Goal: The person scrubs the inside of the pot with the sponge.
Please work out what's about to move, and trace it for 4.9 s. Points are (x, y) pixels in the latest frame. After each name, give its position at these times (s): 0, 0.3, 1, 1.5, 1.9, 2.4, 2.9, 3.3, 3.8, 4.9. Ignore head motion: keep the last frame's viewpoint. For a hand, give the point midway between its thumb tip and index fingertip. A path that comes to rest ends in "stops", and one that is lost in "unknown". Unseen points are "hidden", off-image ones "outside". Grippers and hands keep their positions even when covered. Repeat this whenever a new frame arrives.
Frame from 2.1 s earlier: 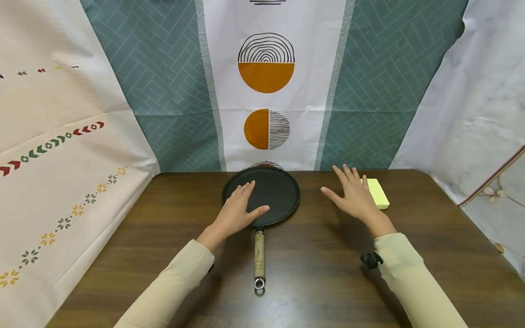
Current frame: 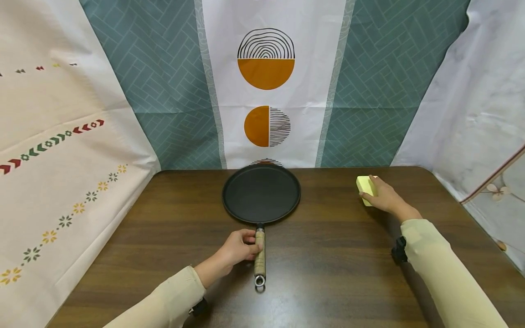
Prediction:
yellow sponge: (371, 190) (370, 190) (368, 188) (360, 185) (348, 181) (336, 179) (322, 177) (311, 177) (297, 178) (269, 195)
right hand: (365, 185) (363, 186) (363, 186) (355, 182) (343, 179) (330, 176) (317, 175) (306, 175) (292, 176) (263, 194)

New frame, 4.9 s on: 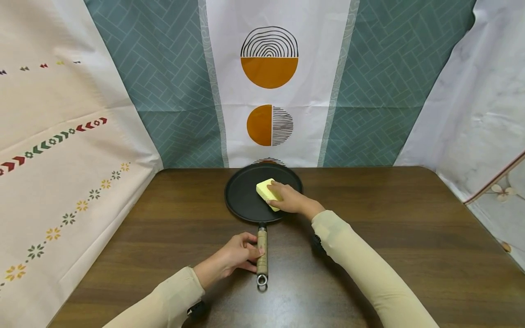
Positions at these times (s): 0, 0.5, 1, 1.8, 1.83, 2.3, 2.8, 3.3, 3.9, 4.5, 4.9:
yellow sponge: (272, 194) (271, 197) (271, 200) (265, 201) (265, 201) (259, 203) (253, 203) (246, 204) (244, 203) (240, 199) (240, 197)
right hand: (265, 194) (264, 199) (264, 202) (258, 206) (258, 206) (253, 207) (247, 208) (241, 208) (237, 207) (232, 201) (230, 198)

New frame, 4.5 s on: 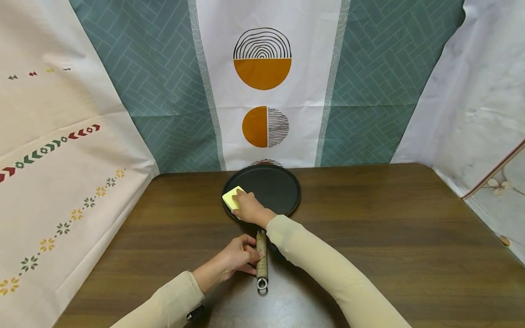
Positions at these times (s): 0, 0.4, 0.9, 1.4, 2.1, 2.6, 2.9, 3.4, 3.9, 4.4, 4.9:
yellow sponge: (237, 201) (237, 200) (237, 198) (239, 193) (243, 186) (250, 180) (257, 178) (263, 178) (267, 178) (271, 179) (273, 179)
right hand: (229, 204) (227, 201) (228, 199) (230, 194) (234, 185) (243, 178) (249, 176) (256, 176) (260, 177) (264, 177) (266, 179)

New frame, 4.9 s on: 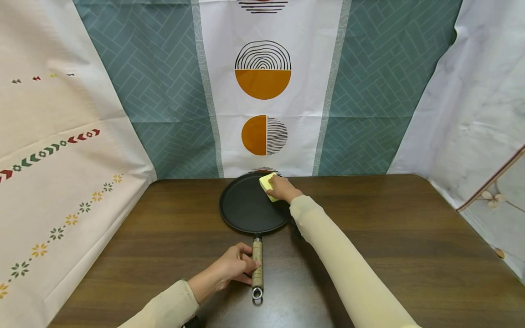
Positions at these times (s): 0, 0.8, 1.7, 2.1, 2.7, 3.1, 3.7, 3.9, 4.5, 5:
yellow sponge: (272, 187) (277, 190) (277, 195) (273, 193) (257, 194) (250, 195) (247, 199) (246, 200) (248, 205) (251, 211)
right hand: (264, 186) (270, 188) (271, 194) (266, 193) (250, 194) (242, 196) (239, 201) (240, 203) (242, 208) (246, 215)

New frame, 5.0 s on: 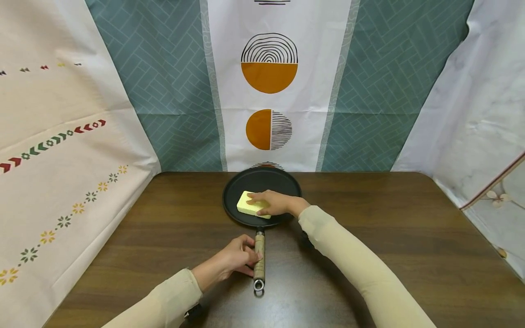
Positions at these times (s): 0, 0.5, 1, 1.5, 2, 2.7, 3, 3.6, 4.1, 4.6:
yellow sponge: (254, 205) (258, 209) (261, 210) (270, 206) (277, 200) (279, 194) (279, 192) (283, 184) (300, 182) (322, 184)
right hand: (249, 209) (253, 214) (257, 216) (265, 210) (271, 203) (275, 196) (274, 193) (277, 185) (296, 183) (317, 184)

